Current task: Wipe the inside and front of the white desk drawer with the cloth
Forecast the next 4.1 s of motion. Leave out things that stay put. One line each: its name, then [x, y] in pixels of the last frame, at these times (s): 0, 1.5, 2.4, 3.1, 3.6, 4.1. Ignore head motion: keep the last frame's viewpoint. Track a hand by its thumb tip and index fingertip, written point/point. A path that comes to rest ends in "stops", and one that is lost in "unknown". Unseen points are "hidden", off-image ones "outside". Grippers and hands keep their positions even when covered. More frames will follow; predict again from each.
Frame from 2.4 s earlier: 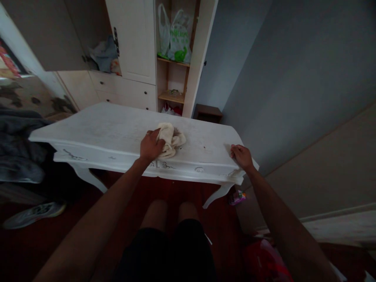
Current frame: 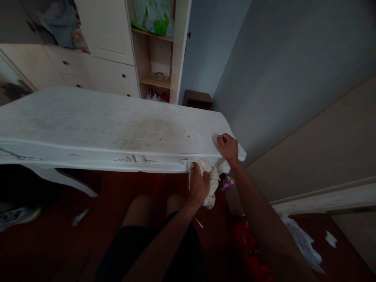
cream cloth: [208, 179] [195, 185] [161, 110] [189, 131] [184, 133] [184, 133]
left hand: [205, 173]/[200, 163] [195, 185]/[196, 178] [157, 97]/[158, 98] [191, 121]/[194, 116] [159, 135]/[161, 133] [161, 138]/[164, 138]
right hand: [219, 136]/[219, 142] [220, 136]/[219, 142] [219, 137]/[218, 143] [216, 137]/[216, 141] [216, 140]/[215, 141] [217, 126]/[223, 122]

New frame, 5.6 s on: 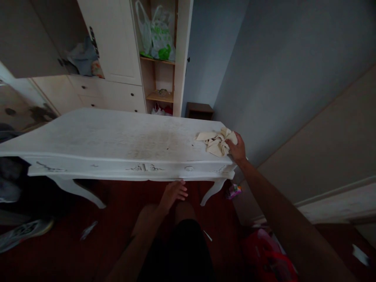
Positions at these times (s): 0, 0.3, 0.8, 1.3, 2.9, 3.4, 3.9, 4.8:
cream cloth: [219, 141] [219, 141] [220, 141] [220, 141] [220, 142] [215, 145] [213, 144] [212, 187]
white desk drawer: [189, 168] [190, 170] [190, 174] [193, 193] [193, 208] stops
left hand: [187, 184]/[188, 186] [187, 170]/[191, 174] [190, 178]/[194, 183] [196, 216]/[199, 222] [201, 249]/[201, 255] [202, 249]/[203, 254] [200, 248]/[202, 252] [203, 247]/[206, 250]
right hand: [227, 140]/[231, 133] [227, 140]/[231, 133] [227, 139]/[232, 132] [227, 139]/[232, 132] [227, 140]/[232, 133] [221, 143]/[226, 134] [204, 143]/[219, 136] [215, 182]/[221, 180]

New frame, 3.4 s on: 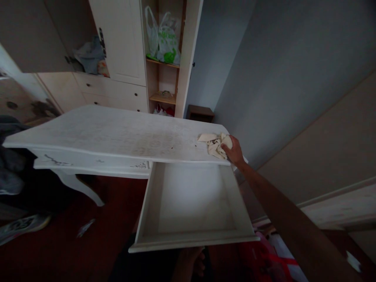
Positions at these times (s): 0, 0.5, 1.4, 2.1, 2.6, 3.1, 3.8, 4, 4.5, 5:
cream cloth: [216, 146] [215, 145] [214, 184] [183, 181] [158, 178] [162, 201] [148, 201] [143, 224] [176, 229] [217, 219]
right hand: [222, 144]/[227, 136] [206, 144]/[220, 137] [216, 181]/[221, 179] unknown

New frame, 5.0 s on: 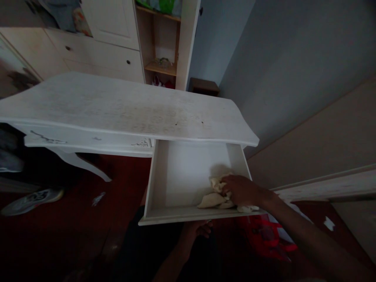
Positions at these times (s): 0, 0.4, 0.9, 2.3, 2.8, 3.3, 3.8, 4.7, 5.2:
cream cloth: [222, 194] [207, 177] [192, 167] [201, 183] [231, 187] [222, 181] [216, 161] [186, 162] [184, 163]
right hand: [234, 196]/[223, 196] [207, 172]/[207, 154] [183, 154]/[187, 142] [196, 205]/[187, 209] [228, 204]/[213, 194] [224, 180]/[220, 163] [214, 152]/[217, 143] [177, 155]/[177, 142] [178, 155]/[177, 142]

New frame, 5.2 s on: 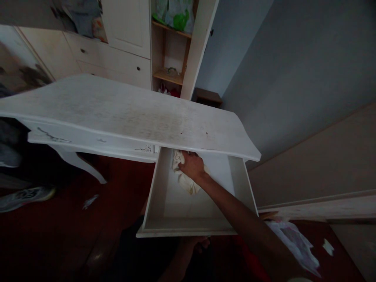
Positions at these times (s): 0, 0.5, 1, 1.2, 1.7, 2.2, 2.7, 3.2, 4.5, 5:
cream cloth: [186, 172] [177, 175] [174, 198] [175, 203] [173, 182] [156, 197] [182, 217] [240, 215] [221, 172] [224, 196]
white desk drawer: [199, 194] [201, 195] [200, 193] [200, 193] [202, 193] [202, 192] [199, 190] [193, 196] [189, 198] [192, 196]
left hand: [207, 235]/[206, 241] [207, 235]/[205, 240] [207, 233]/[206, 237] [206, 232]/[207, 238] [205, 234]/[209, 238] [206, 234]/[208, 238] [198, 228]/[199, 234] [205, 233]/[204, 234] [206, 230]/[200, 237] [206, 223]/[205, 228]
right hand: [180, 163]/[181, 150] [167, 171]/[166, 158] [166, 209]/[159, 203] [169, 210]/[156, 198] [171, 175]/[171, 157] [154, 199]/[143, 184] [187, 227]/[172, 216] [245, 229]/[227, 217] [211, 193]/[213, 163] [225, 204]/[220, 179]

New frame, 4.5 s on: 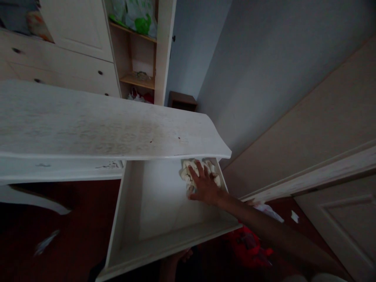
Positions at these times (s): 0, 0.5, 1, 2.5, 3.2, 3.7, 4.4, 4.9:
cream cloth: [199, 175] [204, 199] [187, 211] [196, 142] [198, 132] [200, 132] stops
white desk drawer: [169, 210] [172, 206] [177, 200] [178, 203] [176, 201] [180, 202] [177, 192] [175, 180]
left hand: [189, 240]/[184, 250] [189, 232]/[188, 237] [188, 245]/[191, 249] [186, 245]/[189, 245] [184, 246]/[188, 244] [184, 243]/[189, 246] [185, 221]/[190, 228] [182, 195]/[184, 202]
right hand: [191, 198]/[190, 167] [206, 206]/[199, 182] [194, 225]/[181, 209] [202, 141]/[197, 119] [196, 136]/[206, 118] [200, 136]/[208, 122] [200, 138]/[208, 122] [203, 137]/[207, 123]

